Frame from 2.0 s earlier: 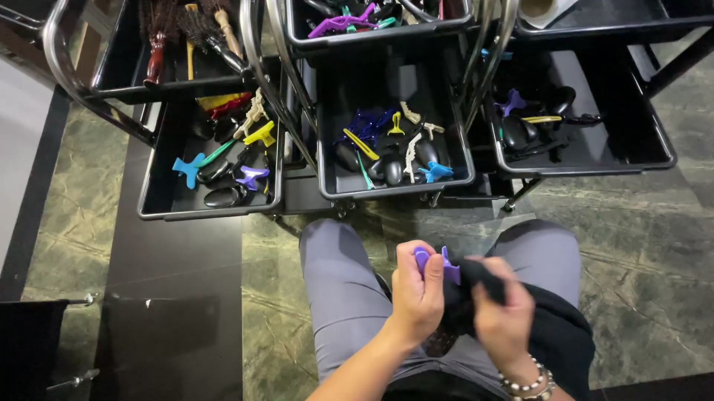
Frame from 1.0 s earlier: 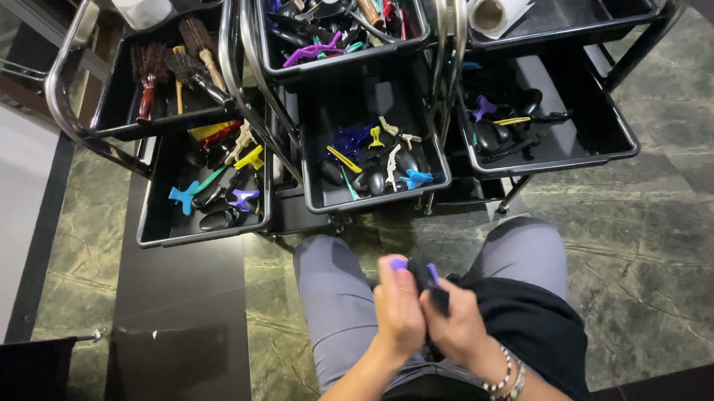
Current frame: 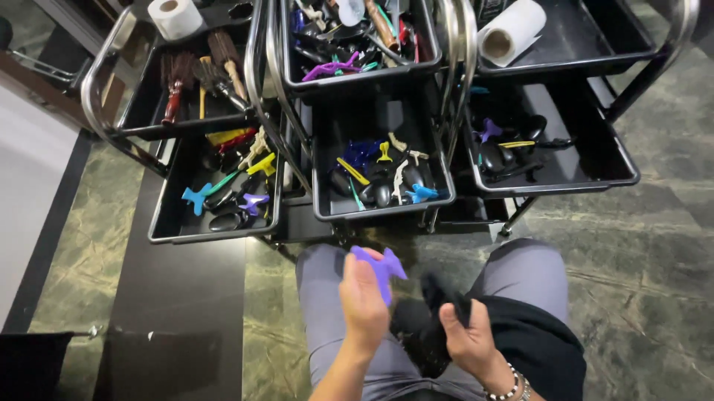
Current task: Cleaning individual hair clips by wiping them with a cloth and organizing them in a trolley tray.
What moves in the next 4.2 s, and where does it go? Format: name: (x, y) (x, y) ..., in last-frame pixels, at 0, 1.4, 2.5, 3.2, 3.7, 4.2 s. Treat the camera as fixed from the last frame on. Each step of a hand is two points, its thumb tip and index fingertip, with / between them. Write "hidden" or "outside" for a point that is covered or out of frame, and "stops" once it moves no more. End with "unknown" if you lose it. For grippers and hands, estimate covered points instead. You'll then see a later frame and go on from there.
purple butterfly hair clip: (382, 271) (419, 289) (404, 294) (409, 281) (405, 285) (391, 283)
left hand: (364, 263)/(383, 265) (399, 266)/(411, 268) (371, 263)/(389, 286) (372, 250)/(400, 280) (364, 261)/(392, 285) (351, 260)/(378, 279)
right hand: (442, 307)/(455, 334) (414, 306)/(412, 292) (399, 331)/(389, 327) (432, 315)/(460, 344) (435, 315)/(443, 350) (446, 312)/(446, 332)

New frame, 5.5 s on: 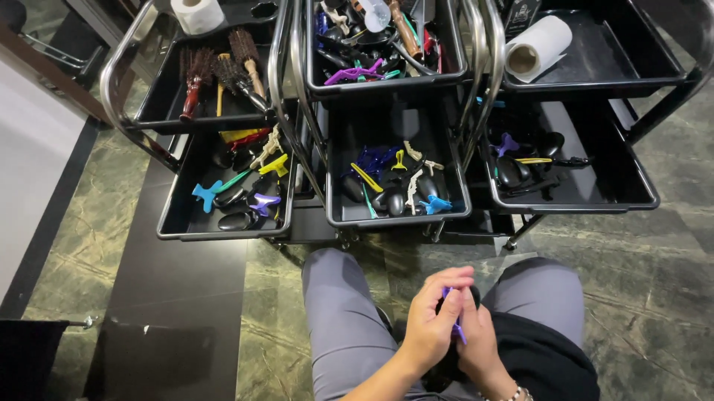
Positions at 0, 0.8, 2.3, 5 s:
purple butterfly hair clip: (453, 312) (434, 300) (444, 270) (372, 174)
black cloth: (522, 351) (522, 353) (506, 324) hidden
left hand: (458, 291)/(471, 283) (416, 275)/(441, 280) (447, 257)/(447, 247) outside
right hand: (465, 290)/(442, 310) (443, 306)/(449, 322) (463, 276)/(452, 282) unknown

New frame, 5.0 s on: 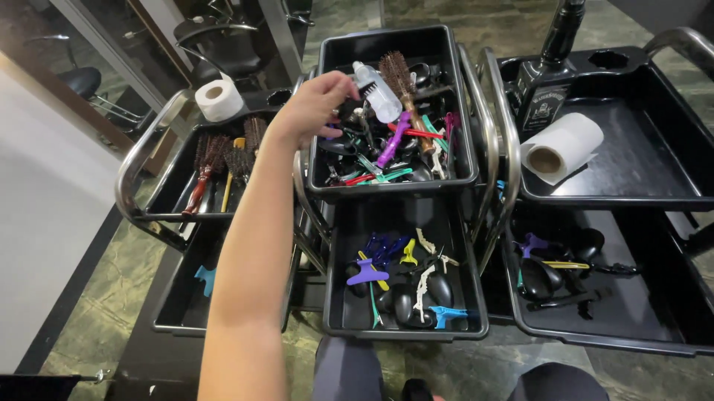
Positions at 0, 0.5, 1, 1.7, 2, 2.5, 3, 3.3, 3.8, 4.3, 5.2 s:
black butterfly hair clip: hidden (332, 301) outside outside outside outside outside outside outside hidden hidden
left hand: (351, 77)/(354, 102) (328, 271)/(342, 279) (375, 377)/outside (363, 391)/outside outside/(435, 396) outside/(448, 400) outside/(414, 376) outside outside/(429, 395) outside outside

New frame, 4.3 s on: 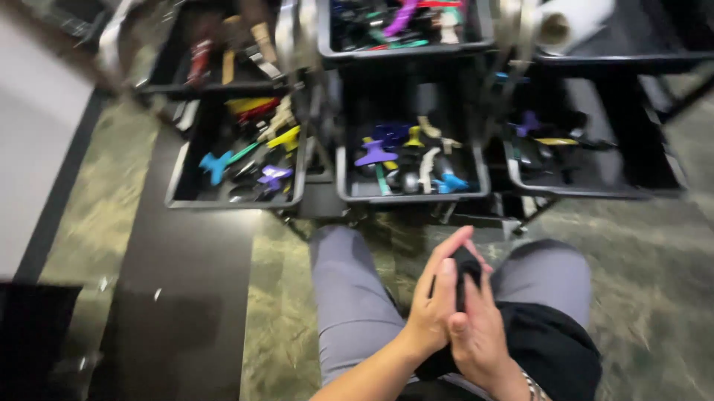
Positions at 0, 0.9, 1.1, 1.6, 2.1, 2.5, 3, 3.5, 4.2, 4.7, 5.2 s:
black cloth: (524, 336) (571, 333) (533, 347) (524, 342) (527, 339) (530, 347) (539, 341) (529, 328) (539, 336) (533, 340) (530, 338)
black butterfly hair clip: hidden hidden hidden hidden hidden hidden (455, 294) (447, 278) (424, 269) (431, 268) (446, 274)
left hand: (447, 263)/(466, 232) outside/(535, 385) outside outside outside outside (452, 250)/(486, 300) (429, 256)/(436, 256) (404, 246)/(411, 247) (431, 253)/(431, 257) (426, 263)/(458, 261)
right hand: (459, 322)/(455, 259) (578, 303)/(590, 290) (516, 285)/(535, 263) (512, 279)/(531, 259) (516, 273)/(537, 253) (520, 277)/(540, 258) (551, 269)/(553, 261) (478, 297)/(468, 299) (483, 306)/(482, 301) (449, 303)/(452, 294) (465, 265)/(457, 274)

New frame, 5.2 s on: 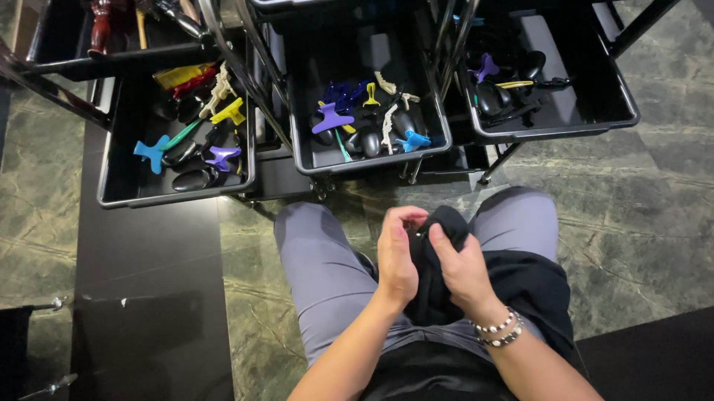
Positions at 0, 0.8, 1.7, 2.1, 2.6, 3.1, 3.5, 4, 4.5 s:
black butterfly hair clip: (415, 233) (420, 226) (377, 236) (402, 241) (392, 230) (400, 237) (409, 242) (388, 239) (425, 228)
left hand: (393, 224)/(425, 218) (402, 211)/(409, 188) (347, 197)/(374, 223) (377, 205)/(377, 243) (354, 196)/(363, 233) (370, 203)/(377, 240) (375, 210)/(383, 246) (348, 213)/(376, 234) (407, 225)/(408, 250)
right hand: (433, 221)/(427, 231) (423, 243)/(424, 259) (392, 293)/(414, 302) (404, 293)/(415, 300) (403, 293)/(411, 293) (409, 293)/(419, 301) (419, 286)/(423, 287) (421, 299)/(424, 296) (428, 243)/(421, 234)

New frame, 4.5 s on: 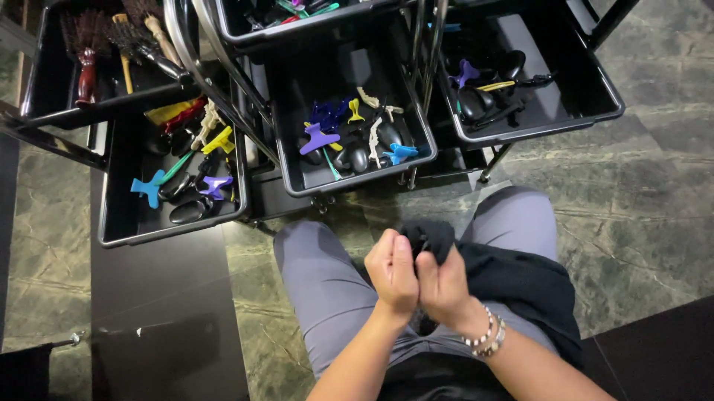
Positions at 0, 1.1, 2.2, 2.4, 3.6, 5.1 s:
black cloth: (496, 278) (496, 277) (504, 281) (502, 283) (493, 284) (514, 274)
black butterfly hair clip: (415, 239) hidden hidden (393, 229) (380, 245) (425, 235)
left hand: (396, 239)/(400, 263) (385, 229)/(405, 243) (418, 229)/(423, 206) (377, 214)/(396, 195) (349, 219)/(370, 236) (414, 216)/(424, 236)
right hand: (421, 254)/(415, 244) (437, 241)/(437, 226) (427, 251)/(423, 240) (407, 274)/(405, 272) (405, 292)/(414, 291) (426, 242)/(434, 256)

